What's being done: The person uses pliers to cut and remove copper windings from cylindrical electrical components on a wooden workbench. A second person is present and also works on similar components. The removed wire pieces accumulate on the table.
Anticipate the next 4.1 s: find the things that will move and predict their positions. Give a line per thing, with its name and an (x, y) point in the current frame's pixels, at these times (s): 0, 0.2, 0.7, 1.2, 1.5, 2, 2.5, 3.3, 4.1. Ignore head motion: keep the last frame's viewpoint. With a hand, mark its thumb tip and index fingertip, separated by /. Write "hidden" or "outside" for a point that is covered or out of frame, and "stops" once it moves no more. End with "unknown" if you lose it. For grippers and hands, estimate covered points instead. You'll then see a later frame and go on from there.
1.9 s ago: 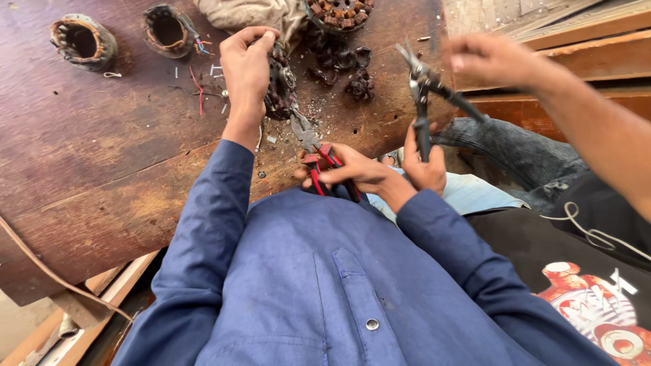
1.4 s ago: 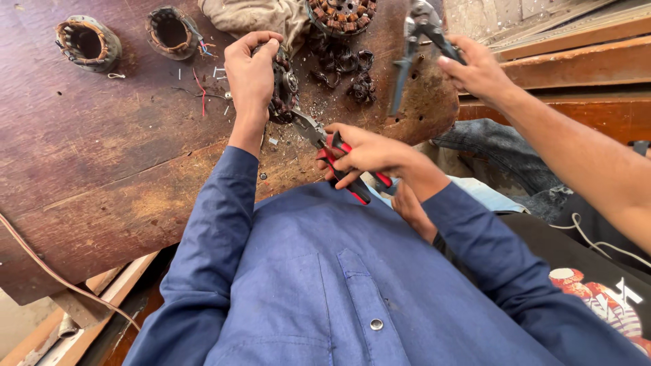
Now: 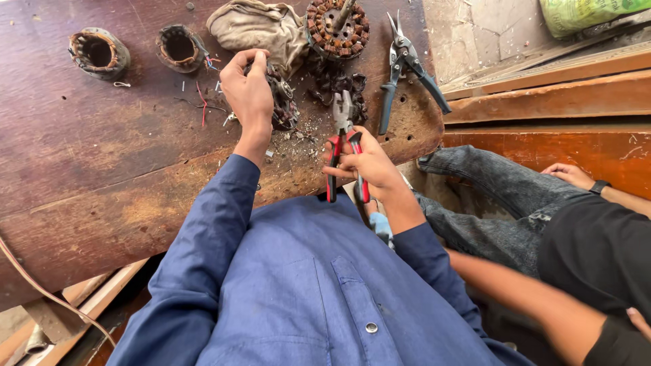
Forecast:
red and black handled pliers: (345, 140) (336, 160) (318, 168) (319, 161) (311, 163) (307, 164) (341, 138) (314, 161) (331, 148)
left hand: (258, 56)/(265, 55) (255, 53)/(260, 53) (249, 54)/(254, 52) (253, 57)/(257, 54) (253, 57)/(255, 53) (259, 61)/(257, 54) (248, 63)/(250, 59) (262, 72)/(266, 66) (261, 62)/(265, 55)
right hand: (341, 162)/(340, 134) (339, 180)/(329, 156) (319, 182)/(314, 164) (324, 171)/(319, 161) (307, 160)/(306, 158) (303, 152)/(293, 158) (334, 146)/(338, 130) (310, 152)/(310, 150) (316, 142)/(313, 127)

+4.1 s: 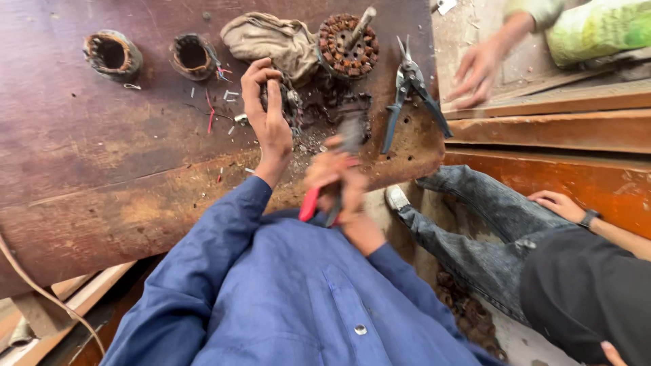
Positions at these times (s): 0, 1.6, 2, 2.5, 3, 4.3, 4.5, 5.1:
red and black handled pliers: (339, 166) (305, 175) (315, 169) (293, 180) (303, 176) (298, 181) (300, 173) (322, 150)
partly stripped fan stator with shaft: (287, 104) (281, 96) (282, 96) (276, 102) (270, 107) (271, 107) (266, 104) (272, 95)
left hand: (273, 80)/(278, 74) (277, 93)/(275, 66) (277, 89)/(273, 64) (254, 85)/(252, 77) (267, 93)/(267, 94) (267, 97)/(262, 74) (264, 97)/(260, 72) (264, 79)/(260, 65)
right hand: (323, 159)/(321, 144) (295, 177)/(297, 177) (290, 165)/(286, 154) (294, 163)/(284, 171) (287, 173)/(292, 173) (293, 204)/(286, 201) (295, 200)/(295, 196) (337, 181)/(340, 157)

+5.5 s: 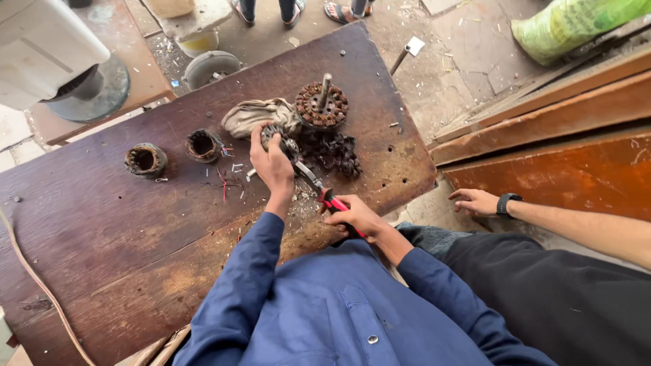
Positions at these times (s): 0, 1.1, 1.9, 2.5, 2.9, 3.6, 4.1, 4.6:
red and black handled pliers: (327, 197) (344, 189) (325, 212) (322, 204) (316, 205) (320, 205) (332, 202) (337, 189)
partly stripped fan stator with shaft: (282, 148) (284, 151) (290, 157) (289, 154) (293, 153) (292, 151) (293, 151) (296, 158)
left hand: (276, 134)/(270, 122) (279, 138)/(270, 125) (286, 144)/(280, 128) (288, 148)/(282, 128) (287, 147)/(283, 122) (290, 147)/(285, 123) (290, 149)/(285, 124) (293, 159)/(289, 128)
right hand: (327, 221)/(324, 212) (338, 201)/(336, 192) (329, 212)/(313, 214) (331, 198)/(311, 212) (327, 203)/(306, 212) (327, 204)/(306, 211) (330, 211)/(325, 219) (337, 182)/(332, 203)

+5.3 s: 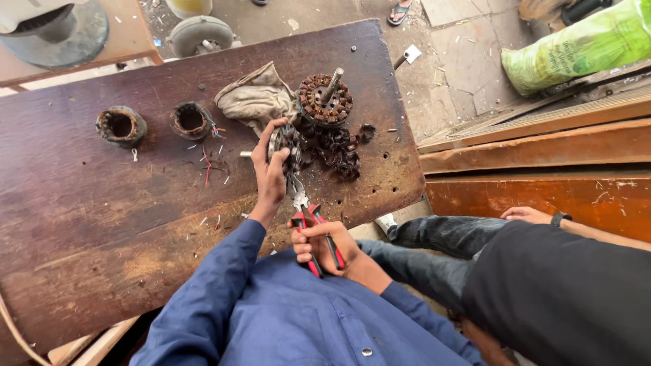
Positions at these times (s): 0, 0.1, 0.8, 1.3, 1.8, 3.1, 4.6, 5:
red and black handled pliers: (306, 218) (302, 219) (323, 203) (333, 197) hidden (326, 221) (313, 214) (324, 220)
partly stripped fan stator with shaft: (286, 150) (285, 151) (283, 161) (288, 138) hidden (285, 185) (271, 173) (274, 178)
left hand: (284, 153)/(284, 121) (283, 151)/(283, 121) (282, 153)/(281, 125) (261, 126)/(262, 124) (288, 149)/(276, 151) (278, 169)/(276, 168) (272, 139)/(280, 168) (264, 134)/(272, 163)
right hand: (306, 230)/(292, 226) (304, 234)/(288, 228) (315, 220)/(303, 202) (325, 214)/(321, 199) (354, 175)/(357, 164) (325, 248)/(336, 216) (319, 236)/(314, 212) (321, 240)/(317, 215)

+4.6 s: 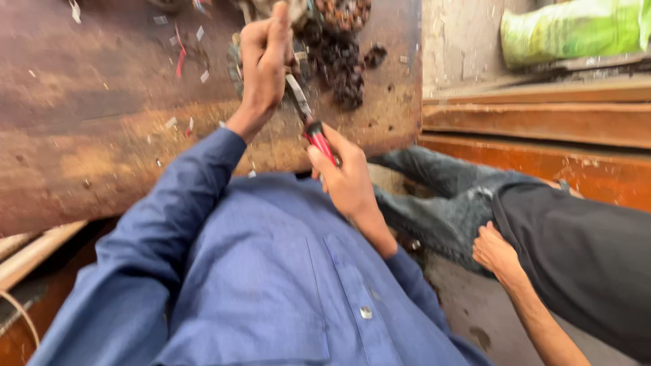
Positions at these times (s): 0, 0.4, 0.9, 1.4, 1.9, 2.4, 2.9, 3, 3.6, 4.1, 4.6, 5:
red and black handled pliers: (312, 128) (324, 137) (337, 128) (333, 125) (338, 126) (346, 108) (347, 86) (347, 82) (357, 104) (343, 108) (342, 98) (329, 104)
partly stripped fan stator with shaft: (267, 67) (269, 74) (272, 82) (264, 70) (289, 94) (303, 84) (324, 88) (324, 91) (307, 78) (281, 55) (282, 42) (288, 35)
left hand: (275, 17)/(277, 63) (265, 7)/(268, 54) (287, 16)/(278, 58) (287, 11)/(278, 54) (305, 39)/(285, 76) (316, 82)/(283, 83) (310, 80)/(276, 82) (312, 80)/(276, 82) (264, 42)/(258, 64) outside/(243, 41) outside outside
right hand: (316, 154)/(313, 126) (319, 158)/(316, 129) (330, 147)/(333, 115) (330, 154)/(337, 120) (334, 149)/(336, 116) (345, 143)/(347, 107) (350, 116)/(350, 89) (352, 115)/(350, 86) (360, 135)/(362, 97) (342, 148)/(342, 110) (344, 139)/(340, 104) (336, 146)/(327, 109)

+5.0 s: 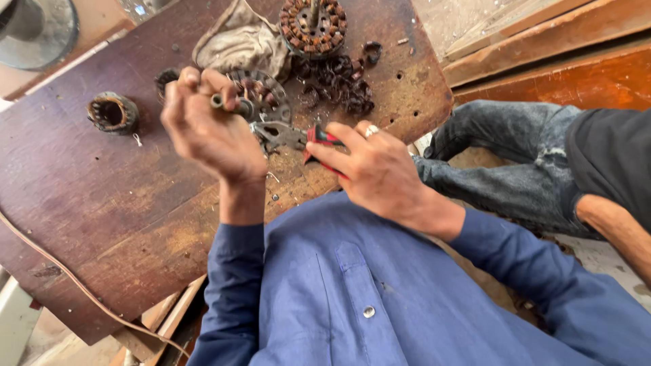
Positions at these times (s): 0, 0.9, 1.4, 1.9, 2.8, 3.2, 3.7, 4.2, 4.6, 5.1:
red and black handled pliers: (312, 143) (351, 136) (335, 159) (340, 163) (326, 164) (323, 165) (313, 175) (319, 168) (319, 162) (312, 163)
partly stripped fan stator with shaft: (250, 108) (293, 122) (284, 135) (276, 119) (278, 116) (277, 112) (274, 114) (275, 107) (274, 110) (272, 104)
left hand: (167, 92)/(188, 86) (217, 122)/(238, 141) (279, 102)/(264, 82) (246, 92)/(250, 85) (257, 90)/(259, 80) (254, 90)/(258, 82) (255, 92)/(255, 79) (254, 87)/(255, 72) (257, 85)/(257, 72) (258, 80)/(258, 67)
right hand: (337, 174)/(309, 150) (353, 162)/(351, 149) (332, 174)/(328, 173) (352, 193)/(341, 192) (331, 175)/(334, 186) (321, 174)/(315, 184) (309, 185)/(303, 189) (320, 176)/(304, 178) (326, 172)/(305, 174) (320, 170)/(299, 170)

